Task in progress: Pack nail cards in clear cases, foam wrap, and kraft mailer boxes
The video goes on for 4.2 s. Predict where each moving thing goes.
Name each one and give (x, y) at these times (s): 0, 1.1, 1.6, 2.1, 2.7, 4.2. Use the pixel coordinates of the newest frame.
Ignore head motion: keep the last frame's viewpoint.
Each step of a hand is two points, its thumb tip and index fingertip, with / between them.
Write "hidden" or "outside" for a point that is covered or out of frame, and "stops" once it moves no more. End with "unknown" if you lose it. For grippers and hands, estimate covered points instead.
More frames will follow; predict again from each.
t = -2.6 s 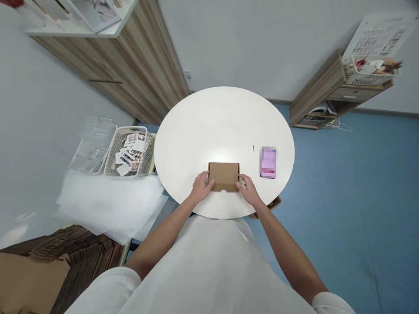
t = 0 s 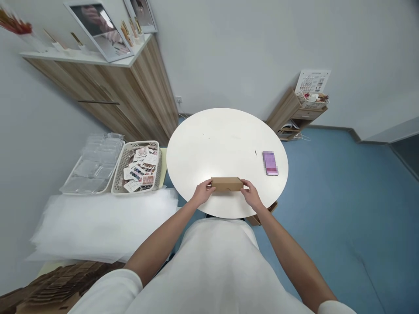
kraft mailer box: (227, 183) (235, 191) (297, 208) (301, 204) hidden hidden
left hand: (214, 189)/(215, 181) (230, 196)/(222, 183) (293, 215)/(284, 197) (295, 213)/(290, 202) (259, 206)/(252, 196) (137, 178)/(134, 176)
right hand: (241, 190)/(241, 181) (247, 196)/(250, 190) (306, 218)/(310, 213) unknown

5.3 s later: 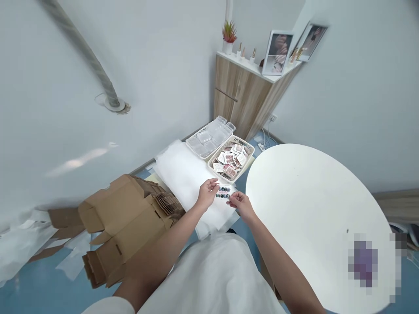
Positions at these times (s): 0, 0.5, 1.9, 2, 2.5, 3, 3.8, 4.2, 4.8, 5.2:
white card with dark blue nails: (223, 193) (250, 221) (287, 236) (285, 235) (286, 233) (266, 202) stops
left hand: (220, 186)/(218, 180) (246, 217)/(244, 210) (281, 237)/(282, 231) (280, 237)/(280, 230) (279, 238)/(278, 226) (258, 209)/(259, 198) (256, 207)/(257, 195) (257, 203)/(256, 193) (246, 216)/(244, 210) (234, 215)/(233, 210)
right hand: (231, 196)/(233, 197) (256, 228)/(256, 228) (285, 246)/(291, 231) (283, 244)/(288, 230) (285, 246)/(290, 233) (266, 214)/(273, 204) (265, 211)/(273, 202) (266, 212)/(274, 202) (271, 225)/(274, 212) (261, 223)/(265, 210)

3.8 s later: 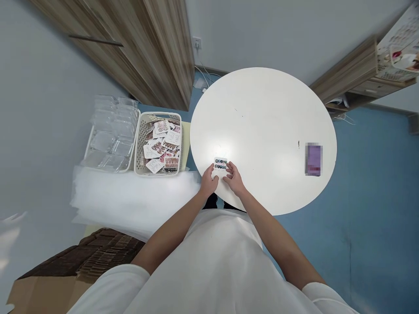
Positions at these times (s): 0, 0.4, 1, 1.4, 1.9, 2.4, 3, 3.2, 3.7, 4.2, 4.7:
clear hinged plastic case: hidden hidden hidden hidden hidden hidden (122, 170) (121, 171) (117, 186) (177, 216) (247, 212)
left hand: (216, 177)/(213, 164) (215, 174)/(211, 163) (210, 193)/(207, 187) (197, 204)/(194, 198) (162, 215)/(159, 206) (119, 179)/(111, 180) (113, 171)/(119, 171) (114, 172)/(121, 172) (113, 193)/(106, 186) (157, 217)/(157, 198) (242, 211)/(242, 200)
right hand: (224, 178)/(229, 162) (226, 178)/(230, 161) (233, 188)/(233, 171) (225, 192)/(224, 177) (176, 205)/(173, 195) (129, 173)/(127, 166) (130, 176)/(114, 170) (127, 176)/(116, 170) (124, 184)/(124, 170) (184, 217)/(186, 203) (255, 207)/(252, 200)

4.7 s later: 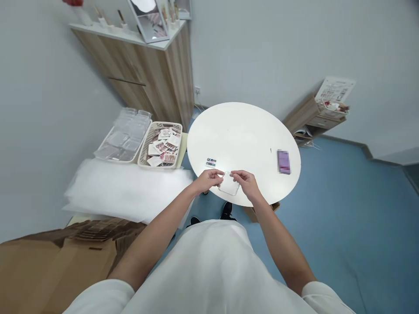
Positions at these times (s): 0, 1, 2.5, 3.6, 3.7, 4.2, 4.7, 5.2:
clear hinged plastic case: (228, 183) (260, 169) (257, 163) (247, 178) (247, 179) (246, 177) stops
left hand: (224, 180)/(225, 176) (258, 180)/(254, 159) (252, 179)/(249, 164) (244, 187)/(239, 177) (243, 188)/(238, 178) (243, 186)/(240, 177) (210, 171)/(208, 164) (207, 170)/(207, 160)
right hand: (234, 176)/(232, 174) (268, 168)/(263, 165) (267, 159)/(262, 164) (251, 185)/(253, 178) (252, 186)/(253, 179) (252, 186)/(251, 179) (232, 176)/(234, 165) (215, 171)/(216, 161)

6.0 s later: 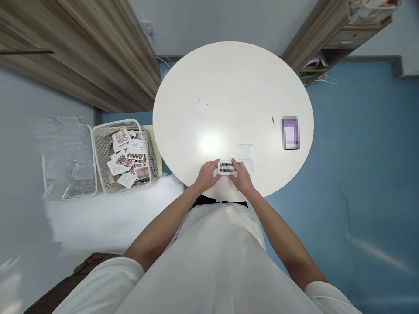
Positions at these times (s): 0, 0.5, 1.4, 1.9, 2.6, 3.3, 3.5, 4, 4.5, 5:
white card with dark blue nails: (226, 168) (244, 167) (246, 176) (244, 190) (248, 186) (244, 178) (240, 177) (200, 165) (177, 151) (175, 149)
clear hinged plastic case: (245, 164) (245, 164) (244, 172) (244, 184) (247, 184) (244, 177) (239, 176) (200, 165) (177, 151) (175, 148)
left hand: (220, 175)/(220, 160) (239, 176)/(239, 161) (240, 176)/(239, 172) (235, 187)/(234, 181) (243, 192)/(242, 189) (240, 186)/(238, 182) (235, 185)/(228, 177) (201, 176)/(194, 167) (181, 161)/(172, 152) (180, 163)/(169, 152)
right hand: (231, 175)/(231, 158) (249, 175)/(247, 159) (253, 168)/(249, 164) (257, 178)/(250, 171) (254, 186)/(253, 167) (251, 184)/(250, 171) (247, 182)/(247, 170) (205, 171)/(207, 161) (183, 159)/(183, 149) (181, 163)/(186, 143)

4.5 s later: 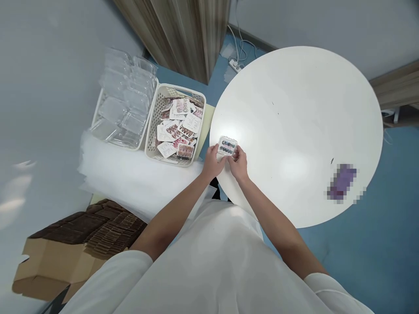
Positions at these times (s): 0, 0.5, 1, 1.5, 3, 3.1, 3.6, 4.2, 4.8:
white foam wrap sheet: hidden hidden hidden hidden (143, 179) (143, 179) (131, 193) (168, 187) (259, 181)
left hand: (226, 158)/(220, 144) (224, 159)/(218, 143) (227, 184)/(219, 169) (207, 207)/(203, 194) (154, 185)/(157, 182) (153, 184)/(157, 183) (138, 197)/(144, 195) (174, 198)/(158, 193) (239, 190)/(234, 178)
right hand: (229, 157)/(232, 146) (226, 160)/(239, 143) (239, 183)/(247, 163) (233, 196)/(228, 183) (167, 194)/(159, 187) (165, 193)/(157, 188) (153, 201)/(151, 192) (194, 197)/(196, 197) (289, 196)/(285, 185)

